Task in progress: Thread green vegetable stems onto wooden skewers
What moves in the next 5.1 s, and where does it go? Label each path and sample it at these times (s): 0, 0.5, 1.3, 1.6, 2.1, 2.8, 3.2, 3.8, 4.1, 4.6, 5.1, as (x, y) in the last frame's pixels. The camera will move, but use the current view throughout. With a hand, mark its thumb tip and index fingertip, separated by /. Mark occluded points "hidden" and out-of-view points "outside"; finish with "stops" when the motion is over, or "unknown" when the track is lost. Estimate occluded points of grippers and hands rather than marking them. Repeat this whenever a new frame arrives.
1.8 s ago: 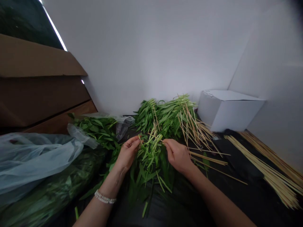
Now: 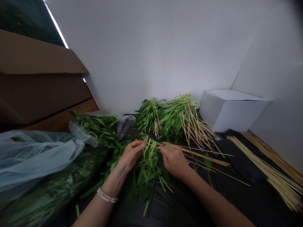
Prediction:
wooden skewer loaded with green stems: (155, 147) (156, 148) (164, 137) (168, 135) (165, 137) (157, 145) (157, 146) stops
leafy green stem: (145, 154) (147, 154) (154, 147) (158, 144) (156, 144) hidden hidden hidden hidden hidden hidden
left hand: (147, 144)/(144, 143) (147, 145)/(145, 143) (143, 140)/(146, 141) (147, 155)/(148, 154) (147, 146)/(148, 142) (145, 142)/(143, 140) stops
right hand: (163, 152)/(158, 149) (163, 152)/(157, 151) (173, 142)/(168, 142) (177, 139)/(172, 139) (174, 141)/(169, 141) (167, 150)/(162, 149) (166, 150)/(161, 150) (164, 150)/(160, 151) (163, 150)/(159, 152) stops

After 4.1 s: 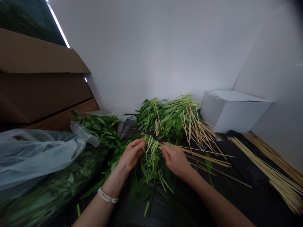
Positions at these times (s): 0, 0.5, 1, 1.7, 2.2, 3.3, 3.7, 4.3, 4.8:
wooden skewer loaded with green stems: (158, 147) (157, 148) (157, 147) (157, 148) (157, 148) (156, 149) (153, 148) (157, 118) (183, 110)
left hand: (146, 142)/(144, 140) (146, 142)/(143, 140) (146, 143)/(144, 141) (148, 144)/(145, 142) (150, 145)/(150, 145) (149, 144)/(150, 148) (155, 149)/(155, 150) (146, 143)/(144, 138) (166, 173)/(169, 170)
right hand: (164, 150)/(160, 152) (163, 150)/(160, 153) (163, 151)/(159, 153) (163, 152)/(160, 155) (163, 151)/(159, 153) (163, 153)/(158, 154) (162, 151)/(157, 151) (174, 139)/(171, 140) (190, 129)/(187, 130)

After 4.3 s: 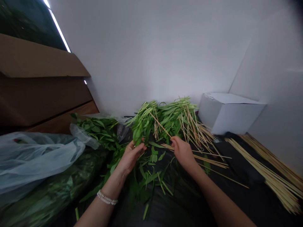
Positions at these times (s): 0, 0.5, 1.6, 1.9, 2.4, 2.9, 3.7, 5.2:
wooden skewer loaded with green stems: (156, 120) (180, 113) (155, 104) (158, 113) (161, 113) stops
thin wooden skewer: hidden hidden hidden hidden hidden (191, 159) (175, 152) (180, 164)
leafy green stem: hidden hidden hidden hidden hidden (138, 158) (147, 158) (154, 168)
left hand: (145, 145)/(143, 140) (165, 175)/(168, 172) (163, 175)/(166, 172) (164, 176)/(167, 172) (140, 143)/(140, 140) (141, 156)/(141, 156) (151, 149)/(151, 147) (156, 154)/(158, 155)
right hand: (173, 141)/(170, 142) (188, 131)/(186, 132) (164, 118)/(160, 118) (164, 123)/(160, 117) (181, 141)/(178, 142) (183, 155)/(182, 157) (168, 153)/(163, 149) (164, 158)/(160, 156)

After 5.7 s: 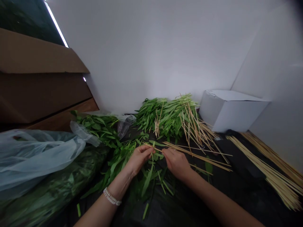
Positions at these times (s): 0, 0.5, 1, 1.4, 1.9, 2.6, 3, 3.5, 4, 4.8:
thin wooden skewer: (176, 157) (178, 153) (178, 153) (176, 153) (176, 153) (176, 154) (176, 154) (176, 155) (176, 156) (177, 150)
leafy green stem: (152, 164) (158, 159) (158, 160) (157, 159) (157, 161) (157, 161) (157, 161) (157, 162) (157, 163) (164, 158)
leafy green stem: hidden hidden (137, 157) (135, 154) (141, 155) (141, 156) (141, 156) (142, 157) (144, 158) (152, 155)
left hand: (155, 149)/(154, 149) (141, 144)/(141, 144) (141, 149)/(143, 149) (140, 138)/(139, 135) (146, 142)/(145, 140) (145, 142)/(144, 141) (146, 143)/(145, 141) (148, 144)/(146, 142) (149, 145)/(147, 144) (146, 142)/(147, 143)
right hand: (165, 154)/(161, 154) (171, 152)/(164, 148) (169, 151)/(163, 149) (168, 150)/(163, 148) (168, 152)/(161, 148) (168, 152)/(162, 148) (168, 152)/(162, 148) (167, 154)/(161, 149) (168, 155)/(161, 150) (171, 149)/(165, 147)

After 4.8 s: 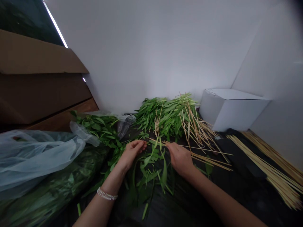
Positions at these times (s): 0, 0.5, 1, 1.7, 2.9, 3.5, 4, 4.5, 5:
left hand: (146, 142)/(146, 143) (141, 159)/(142, 158) (141, 152)/(142, 149) (141, 141)/(145, 143) (144, 142)/(142, 145) (141, 141)/(142, 139) (147, 146)/(146, 146) (144, 142)/(146, 141) (146, 144)/(145, 142)

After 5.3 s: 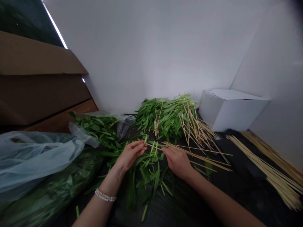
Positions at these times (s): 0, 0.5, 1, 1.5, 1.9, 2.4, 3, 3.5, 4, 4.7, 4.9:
thin wooden skewer: (175, 154) (175, 155) (175, 156) (175, 158) (183, 155) (178, 150) (176, 153) (177, 154) (176, 155) stops
leafy green stem: (158, 162) (158, 162) (157, 163) (156, 164) (164, 156) (167, 157) (159, 159) (159, 160) (159, 161) stops
leafy green stem: (139, 157) (139, 158) (139, 158) (144, 161) (154, 152) (154, 155) (149, 155) stops
left hand: (146, 144)/(145, 142) (145, 145)/(144, 142) (147, 146)/(145, 143) (151, 150)/(150, 148) (149, 147)/(149, 146) (150, 150)/(150, 148) (147, 143)/(148, 141) (147, 143)/(149, 142) (148, 144)/(147, 141) (149, 147)/(148, 147) (149, 146)/(149, 147)
right hand: (167, 153)/(161, 150) (167, 154)/(161, 150) (166, 155)/(160, 150) (165, 156)/(159, 152) (174, 146)/(169, 146) (171, 148)/(166, 147) (168, 152)/(162, 147) (168, 152)/(162, 149) (167, 153)/(162, 150) stops

